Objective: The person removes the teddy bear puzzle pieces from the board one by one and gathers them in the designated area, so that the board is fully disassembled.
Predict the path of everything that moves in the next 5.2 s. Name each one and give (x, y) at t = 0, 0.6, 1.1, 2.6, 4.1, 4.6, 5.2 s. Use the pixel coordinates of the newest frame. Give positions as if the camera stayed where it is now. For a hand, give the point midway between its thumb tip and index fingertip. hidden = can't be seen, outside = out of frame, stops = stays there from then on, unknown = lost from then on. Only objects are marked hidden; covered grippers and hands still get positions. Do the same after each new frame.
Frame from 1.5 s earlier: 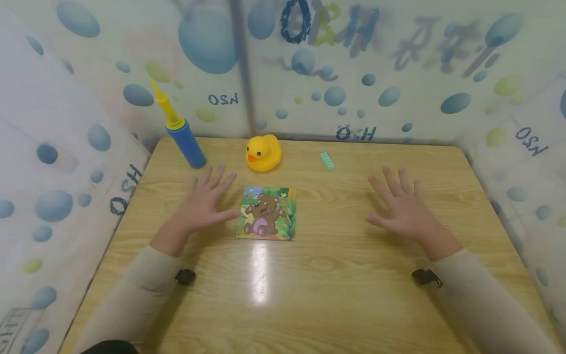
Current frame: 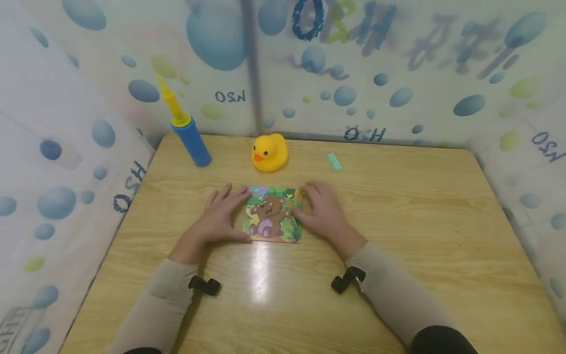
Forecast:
blue and green corner puzzle piece: (259, 196) (259, 196) (259, 196) (257, 195) (257, 194) (277, 197) (313, 195)
right hand: (292, 199) (264, 196) (256, 199) (254, 201) (259, 198) (279, 201) (315, 198)

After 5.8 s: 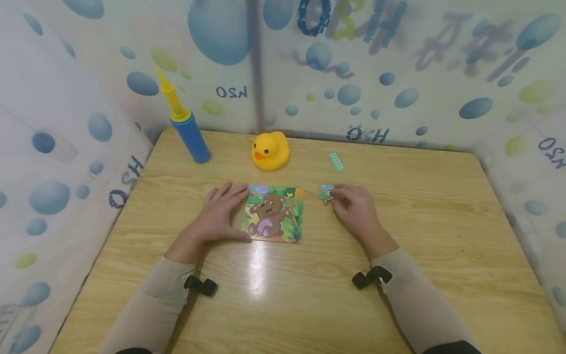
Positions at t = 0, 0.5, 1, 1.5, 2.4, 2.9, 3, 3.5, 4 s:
right hand: (327, 196) (328, 194) (328, 193) (325, 192) (274, 200) stops

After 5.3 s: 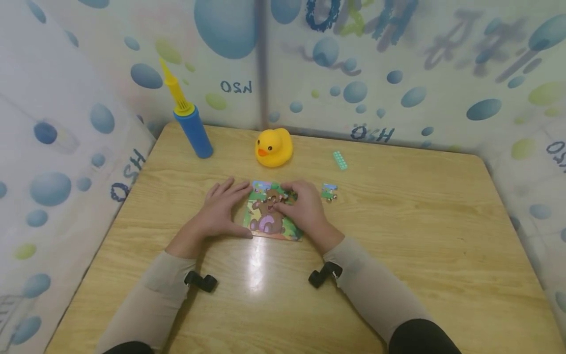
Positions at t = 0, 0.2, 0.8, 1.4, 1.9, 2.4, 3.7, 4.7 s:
brown and green bear-head puzzle piece: (280, 194) (282, 194) (295, 198) (324, 194) (356, 195) (357, 196) stops
right hand: (272, 196) (273, 194) (291, 198) (325, 195) (357, 197) (359, 197) (360, 199) (352, 196)

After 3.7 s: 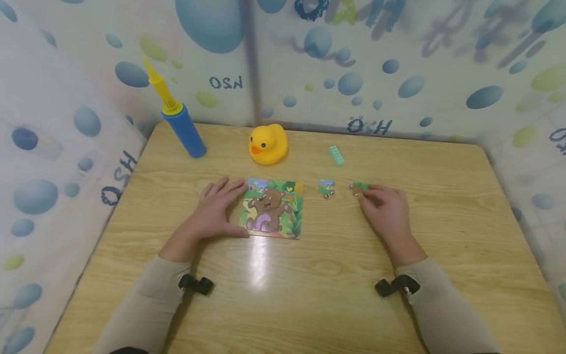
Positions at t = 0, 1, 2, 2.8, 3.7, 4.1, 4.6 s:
right hand: (358, 194) (350, 192) (289, 193) (284, 196) (281, 191) (281, 194) (284, 194)

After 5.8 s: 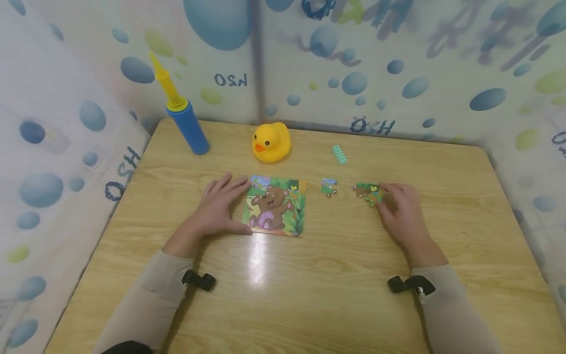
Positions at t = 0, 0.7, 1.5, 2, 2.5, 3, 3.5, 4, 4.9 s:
green leafy corner puzzle piece: (374, 195) (398, 194) stops
right hand: (374, 195) (399, 193) (394, 193) (390, 187) (348, 191) (297, 200) (260, 206) stops

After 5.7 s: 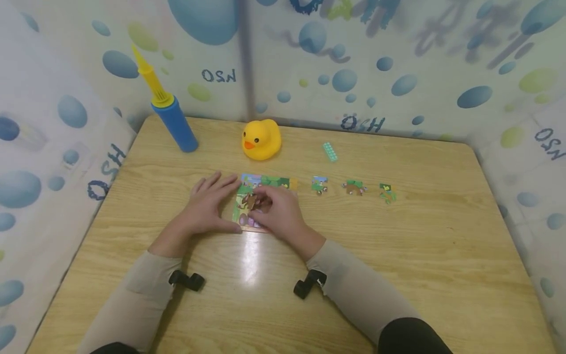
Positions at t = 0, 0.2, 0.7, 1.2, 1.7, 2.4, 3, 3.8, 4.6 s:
brown and yellow bear-arm puzzle piece: (249, 202) (248, 202) (250, 200) (262, 202) (302, 201) (321, 210) (320, 212) (319, 211) (327, 212)
right hand: (246, 203) (245, 204) (249, 200) (259, 202) (298, 202) (318, 210) (318, 214) (312, 206) (269, 201)

